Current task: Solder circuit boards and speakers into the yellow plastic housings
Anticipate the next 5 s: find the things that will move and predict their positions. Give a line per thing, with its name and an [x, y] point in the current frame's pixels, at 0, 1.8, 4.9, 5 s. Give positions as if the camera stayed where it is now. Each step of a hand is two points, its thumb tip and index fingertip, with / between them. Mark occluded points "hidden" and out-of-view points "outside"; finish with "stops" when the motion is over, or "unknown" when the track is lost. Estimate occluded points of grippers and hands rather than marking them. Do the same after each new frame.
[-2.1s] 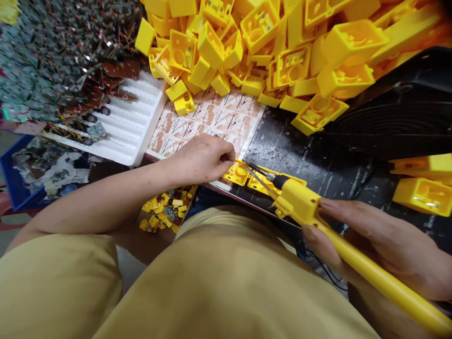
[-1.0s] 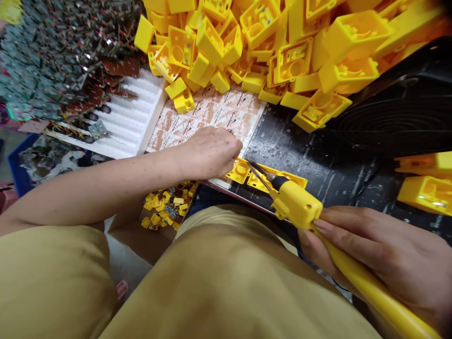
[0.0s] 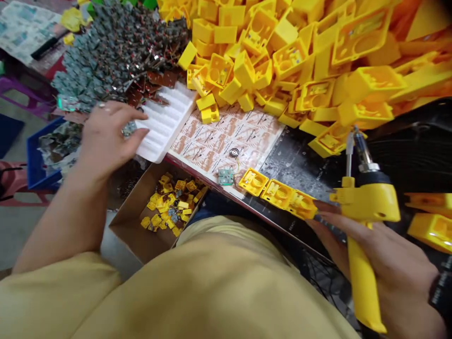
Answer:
yellow soldering gun: hidden hidden [388, 248] [367, 246]
small circuit board with wired speaker: [129, 128] [139, 131] hidden hidden
left hand: [154, 129]/[157, 126] [244, 168]/[244, 170] [271, 179]/[267, 180] [272, 179]/[265, 179]

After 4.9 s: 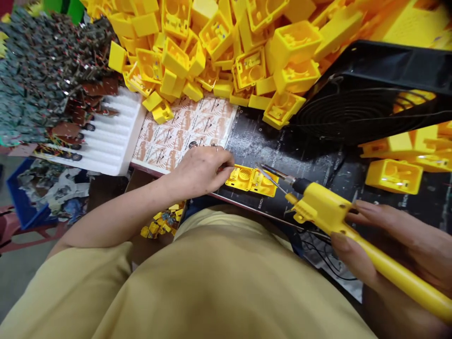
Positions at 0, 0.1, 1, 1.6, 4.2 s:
yellow soldering gun: [323, 209] [305, 212] [293, 211] hidden hidden
right hand: [334, 227]/[354, 201] [305, 232]/[309, 223] [304, 229]/[307, 238] unknown

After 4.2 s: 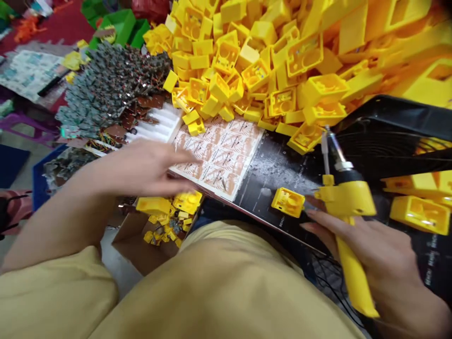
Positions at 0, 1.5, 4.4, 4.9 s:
yellow plastic housing: [288, 202] [283, 203] [279, 192] [291, 191]
yellow plastic housing: hidden [250, 179] [266, 192] [266, 192]

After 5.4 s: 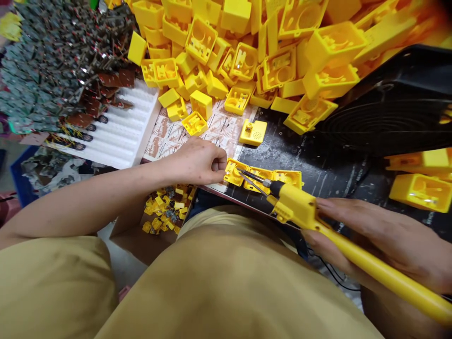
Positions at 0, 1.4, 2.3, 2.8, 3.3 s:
yellow soldering gun: hidden [273, 212] [298, 208] [295, 199] [309, 198]
left hand: [218, 173]/[217, 175] [222, 173]/[218, 176] [223, 173]/[218, 174] [219, 175]/[218, 175] [220, 160]/[221, 161]

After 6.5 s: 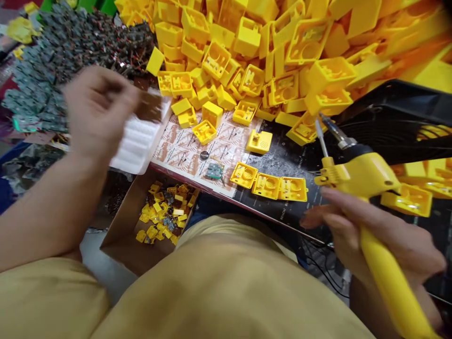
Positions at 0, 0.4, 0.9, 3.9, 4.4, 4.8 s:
yellow soldering gun: hidden [374, 161] [364, 168] [328, 217] [326, 199] [324, 186]
small circuit board with wired speaker: [148, 106] [302, 184] [297, 187] hidden hidden hidden
left hand: [138, 94]/[140, 87] [267, 165]/[283, 167] [304, 173]/[307, 172] [258, 174]/[252, 176] stops

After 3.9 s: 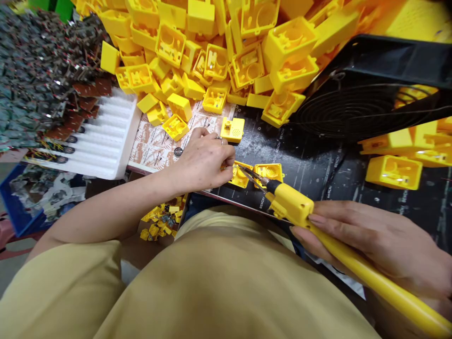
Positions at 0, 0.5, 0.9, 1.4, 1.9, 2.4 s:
yellow soldering gun: [292, 204] [291, 185] [291, 172] [290, 157] [288, 161] [297, 158]
yellow plastic housing: [269, 174] [269, 174] [269, 174] [267, 176] [260, 179] [263, 179]
yellow plastic housing: [232, 129] [232, 129] [232, 129] [232, 129] [234, 130] [232, 170]
left hand: [229, 167]/[225, 169] [229, 167]/[224, 169] [228, 166]/[223, 168] [215, 187]/[228, 175] [232, 142]/[240, 116] [233, 175]/[240, 147]

